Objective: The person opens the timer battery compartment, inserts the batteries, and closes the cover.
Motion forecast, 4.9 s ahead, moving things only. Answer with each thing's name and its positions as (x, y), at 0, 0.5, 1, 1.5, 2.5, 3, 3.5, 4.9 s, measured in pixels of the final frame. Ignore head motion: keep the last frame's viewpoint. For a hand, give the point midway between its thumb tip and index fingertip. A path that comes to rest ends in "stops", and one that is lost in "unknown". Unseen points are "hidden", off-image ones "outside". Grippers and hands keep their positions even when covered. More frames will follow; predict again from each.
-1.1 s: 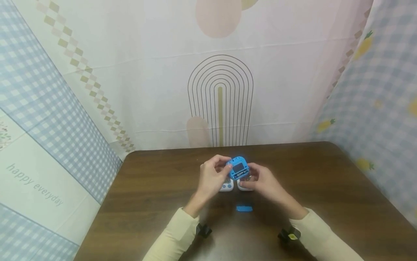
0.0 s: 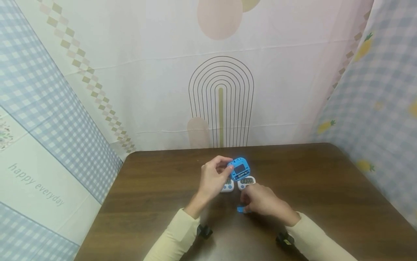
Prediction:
blue battery cover: (244, 210) (244, 209) (243, 208) (244, 210) (243, 207) (243, 207) (243, 207) (238, 199)
right hand: (244, 208) (246, 209) (246, 208) (246, 209) (244, 206) (244, 207) (244, 207) (238, 198)

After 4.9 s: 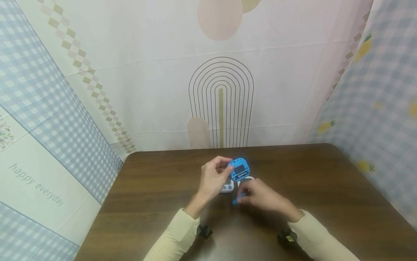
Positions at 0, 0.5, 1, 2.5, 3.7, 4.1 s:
blue battery cover: (238, 199) (238, 189) (240, 178) (242, 175) stops
right hand: (238, 198) (238, 188) (244, 179) (242, 172) stops

